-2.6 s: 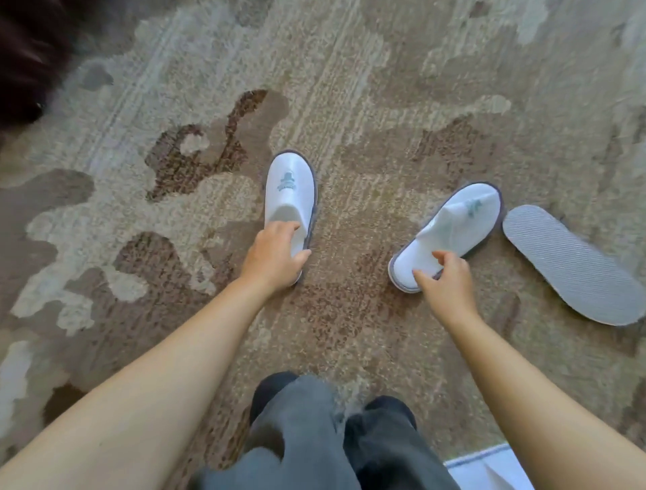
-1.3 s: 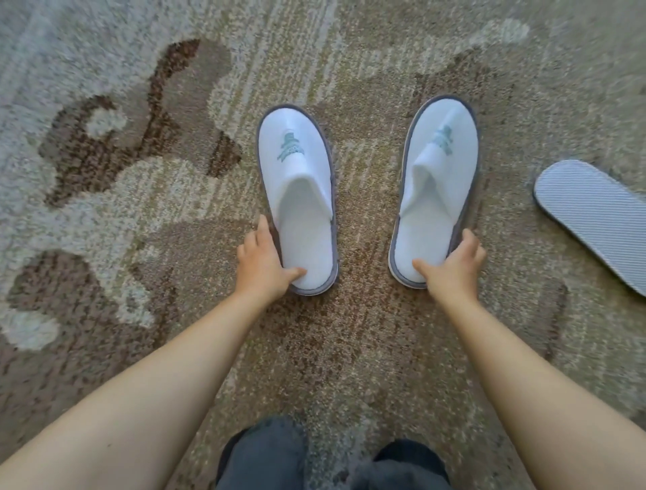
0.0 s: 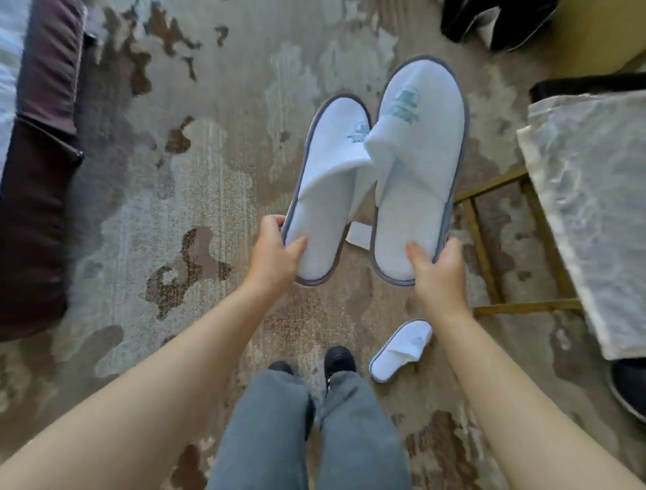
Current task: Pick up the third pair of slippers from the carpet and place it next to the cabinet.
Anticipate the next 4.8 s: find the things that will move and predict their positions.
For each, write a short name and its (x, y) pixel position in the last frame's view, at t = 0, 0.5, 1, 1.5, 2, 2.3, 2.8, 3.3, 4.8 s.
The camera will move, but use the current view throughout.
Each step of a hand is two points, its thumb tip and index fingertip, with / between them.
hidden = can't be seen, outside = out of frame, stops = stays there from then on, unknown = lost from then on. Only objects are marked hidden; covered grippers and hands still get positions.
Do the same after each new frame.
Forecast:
white slipper with gray trim: (328, 190) (593, 322) outside hidden hidden hidden hidden hidden outside
white slipper with gray trim: (417, 172) outside hidden hidden hidden hidden hidden hidden outside
left hand: (301, 230)/(290, 221) (502, 317)/(500, 293) outside unknown
right hand: (410, 238)/(425, 236) outside unknown

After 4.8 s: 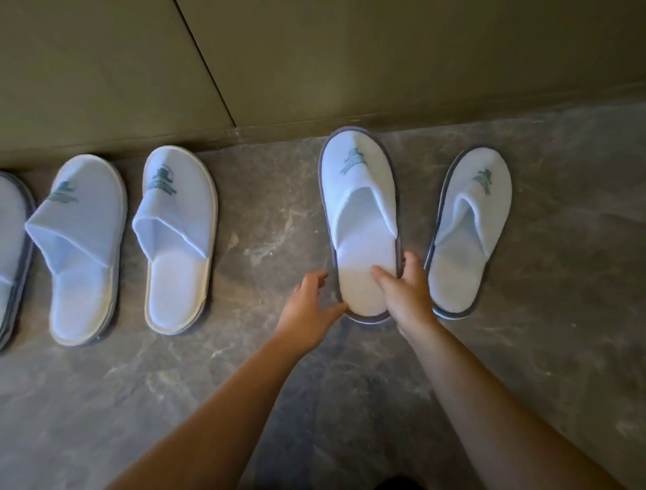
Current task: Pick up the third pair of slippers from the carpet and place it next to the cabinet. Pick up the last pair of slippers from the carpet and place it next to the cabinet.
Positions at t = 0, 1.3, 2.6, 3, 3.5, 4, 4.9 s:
white slipper with gray trim: (360, 224) (375, 213) (373, 213) (379, 200) (379, 200) (379, 200) hidden
white slipper with gray trim: (469, 231) (469, 231) (542, 193) (581, 174) (581, 174) (581, 174) hidden
left hand: (346, 300)/(327, 271) (334, 309)/(316, 254) (407, 299)/(405, 246) (435, 273)/(426, 238) unknown
right hand: (372, 263)/(387, 251) (383, 277)/(432, 245) (522, 261)/(550, 231) (499, 266)/(502, 249) unknown

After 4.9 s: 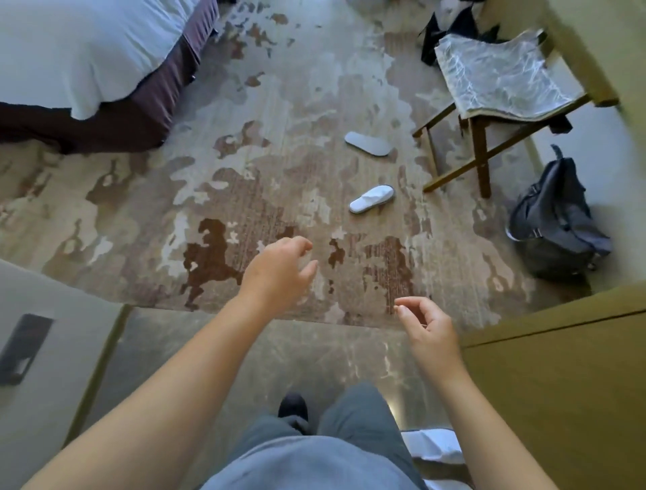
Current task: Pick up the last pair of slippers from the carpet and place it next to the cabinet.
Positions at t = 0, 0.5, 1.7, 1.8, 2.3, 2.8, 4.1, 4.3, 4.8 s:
white slipper with gray trim: (368, 143) (368, 143) (368, 143) (368, 143) (370, 148) (380, 154) (394, 129) (405, 101) (384, 105)
white slipper with gray trim: (371, 199) (371, 199) (371, 199) (371, 199) (371, 199) (371, 199) (387, 156) (391, 128) (337, 128)
left hand: (314, 254)/(309, 238) (348, 101)/(343, 97) (368, 69)/(370, 71) (368, 85)/(370, 86) (358, 144)/(362, 138) (372, 150)/(372, 150) (384, 123)/(387, 121) (393, 93)/(397, 91) (377, 86)/(379, 84)
right hand: (396, 304)/(391, 303) (411, 109)/(405, 108) (388, 85)/(388, 84) (385, 101)/(385, 102) (366, 163)/(372, 166) (370, 166)/(378, 169) (374, 147)/(373, 151) (375, 116)/(373, 119) (322, 106)/(313, 109)

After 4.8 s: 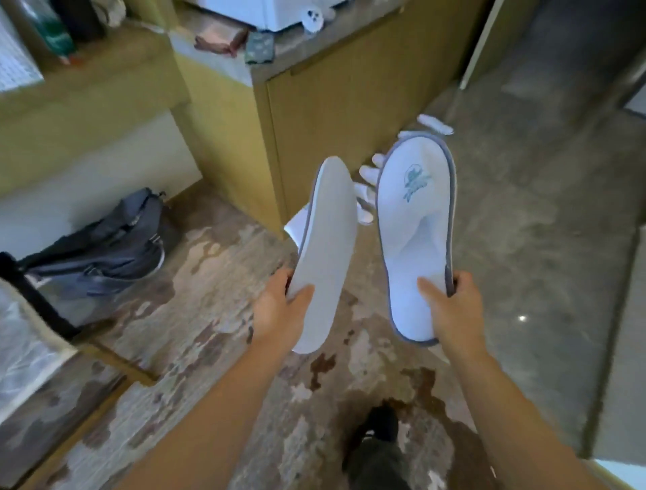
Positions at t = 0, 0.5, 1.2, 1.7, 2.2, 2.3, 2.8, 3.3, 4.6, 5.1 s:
white slipper with gray trim: (323, 253) (479, 121) (501, 44) (494, 34) (462, 70) (454, 81) (425, 120) hidden (426, 135) (426, 135)
white slipper with gray trim: (416, 237) (570, 116) (575, 19) (548, 11) (493, 48) (481, 63) (449, 110) (434, 112) (405, 154) (405, 154)
left hand: (308, 282)/(305, 281) (470, 129)/(467, 127) (499, 34)/(494, 34) (498, 24)/(492, 27) (466, 61)/(462, 63) (459, 73)/(454, 74) (430, 120)/(427, 120) (427, 117)/(430, 116) (409, 171)/(394, 170) (408, 172)/(394, 170)
right hand: (418, 276)/(434, 277) (554, 153)/(567, 154) (568, 42)/(575, 44) (549, 23)/(551, 27) (498, 54)/(501, 55) (485, 69)/(488, 70) (452, 115)/(454, 115) (437, 117)/(438, 115) (410, 167)/(409, 154) (412, 168)/(409, 154)

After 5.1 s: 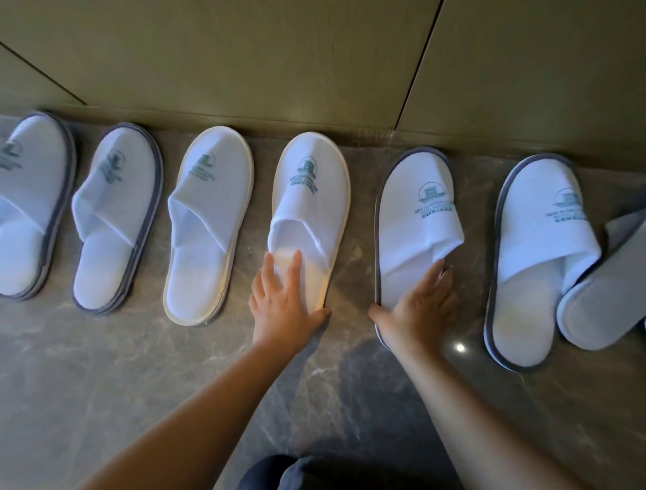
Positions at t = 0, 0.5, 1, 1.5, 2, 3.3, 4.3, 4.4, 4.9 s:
white slipper with gray trim: (537, 261) (537, 261) (537, 261) (534, 259) (529, 257) (516, 260) stops
white slipper with gray trim: (609, 286) (609, 286) (609, 286) (609, 286) (609, 286) outside outside outside outside
left hand: (328, 305)/(296, 247) (331, 305)/(294, 248) (340, 303)/(303, 244) (426, 353)/(430, 276) (424, 352)/(428, 278) (502, 364)/(528, 297) outside outside (534, 372)/(543, 298)
right hand: (369, 306)/(437, 259) (367, 306)/(433, 256) (370, 301)/(440, 257) (478, 334)/(545, 306) (470, 327)/(538, 292) (578, 302)/outside outside outside outside

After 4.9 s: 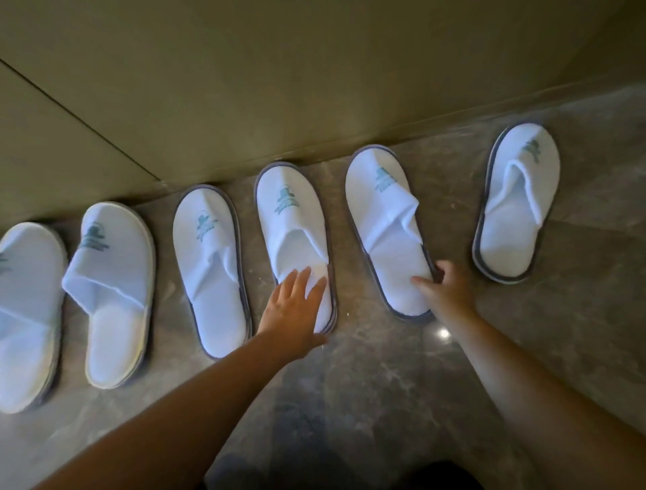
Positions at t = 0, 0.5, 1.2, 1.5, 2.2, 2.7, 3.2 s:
white slipper with gray trim: (517, 202) (517, 202) (517, 202) (517, 202) (470, 204) (450, 214) (448, 212)
white slipper with gray trim: (391, 231) (386, 229) (381, 226) (385, 218) (383, 228) stops
left hand: (332, 333)/(323, 270) (326, 334)/(326, 281) (353, 303)/(354, 251) (409, 288)/(412, 230) (420, 311)/(413, 251) stops
right hand: (408, 276)/(428, 262) (371, 304)/(417, 248) (412, 272)/(451, 243) (522, 270)/(571, 251) (453, 261)/(507, 221) (453, 279)/(495, 230) (455, 274)/(495, 227)

